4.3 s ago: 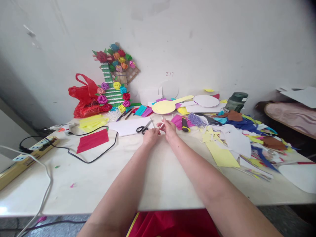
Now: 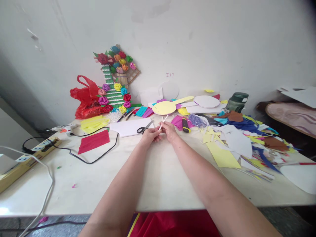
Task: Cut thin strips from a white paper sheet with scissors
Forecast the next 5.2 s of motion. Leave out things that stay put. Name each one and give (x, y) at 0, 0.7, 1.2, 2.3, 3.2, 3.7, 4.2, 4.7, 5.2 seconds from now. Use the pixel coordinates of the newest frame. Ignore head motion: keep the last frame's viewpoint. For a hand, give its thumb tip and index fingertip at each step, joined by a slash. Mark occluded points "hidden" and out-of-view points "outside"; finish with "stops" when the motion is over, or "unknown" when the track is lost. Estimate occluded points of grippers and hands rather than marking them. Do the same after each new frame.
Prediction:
thin white paper strip: (163, 123) (163, 123) (164, 126) (165, 126) (162, 124) (162, 123) (157, 135) stops
left hand: (162, 130)/(161, 135) (159, 131)/(159, 132) (159, 133)/(158, 134) (160, 134)/(159, 134) (163, 132)/(161, 135) (152, 124)/(152, 129) (149, 123)/(148, 127) (149, 123)/(148, 128) (147, 123)/(146, 125)
right hand: (161, 122)/(160, 124) (161, 122)/(159, 123) (168, 118)/(167, 119) (169, 120)/(168, 120) (160, 122)/(159, 124) (159, 121)/(158, 125) (152, 133)/(153, 136) (152, 130)/(154, 133) (151, 131)/(153, 134)

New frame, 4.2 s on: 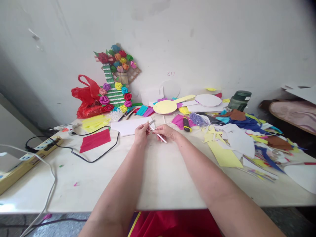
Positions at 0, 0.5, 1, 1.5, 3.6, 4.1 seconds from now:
thin white paper strip: (158, 134) (159, 135) (157, 134) (150, 127) (168, 122) (168, 120)
left hand: (149, 122)/(149, 126) (150, 122)/(148, 127) (147, 122)/(147, 124) (140, 121)/(141, 123) (149, 130)/(145, 127) (152, 123)/(148, 124)
right hand: (153, 132)/(154, 135) (153, 130)/(155, 132) (151, 130)/(153, 133) (158, 132)/(161, 134) (168, 126)/(167, 123) (156, 125)/(155, 123)

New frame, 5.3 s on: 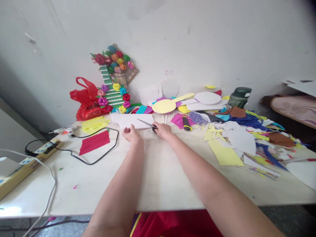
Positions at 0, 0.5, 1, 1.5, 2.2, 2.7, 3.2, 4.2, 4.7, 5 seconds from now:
black-handled scissors: (150, 125) (150, 125) (151, 125) (163, 118) (159, 119) (153, 125) stops
white paper sheet: (132, 121) (134, 121) (132, 116) (129, 115) (125, 115) (120, 118) stops
left hand: (132, 125)/(127, 128) (134, 126)/(130, 128) (138, 123)/(137, 124) (137, 121)/(137, 121) (146, 122)/(146, 121) (140, 121)/(140, 120) stops
right hand: (155, 129)/(153, 126) (155, 129)/(153, 126) (156, 129)/(154, 125) (159, 119)/(160, 118) (155, 121)/(157, 119) (150, 126)/(151, 128) (149, 127)/(151, 130) stops

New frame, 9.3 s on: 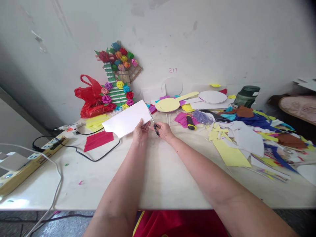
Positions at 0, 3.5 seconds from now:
right hand: (152, 127)/(152, 127) (155, 124)/(163, 112)

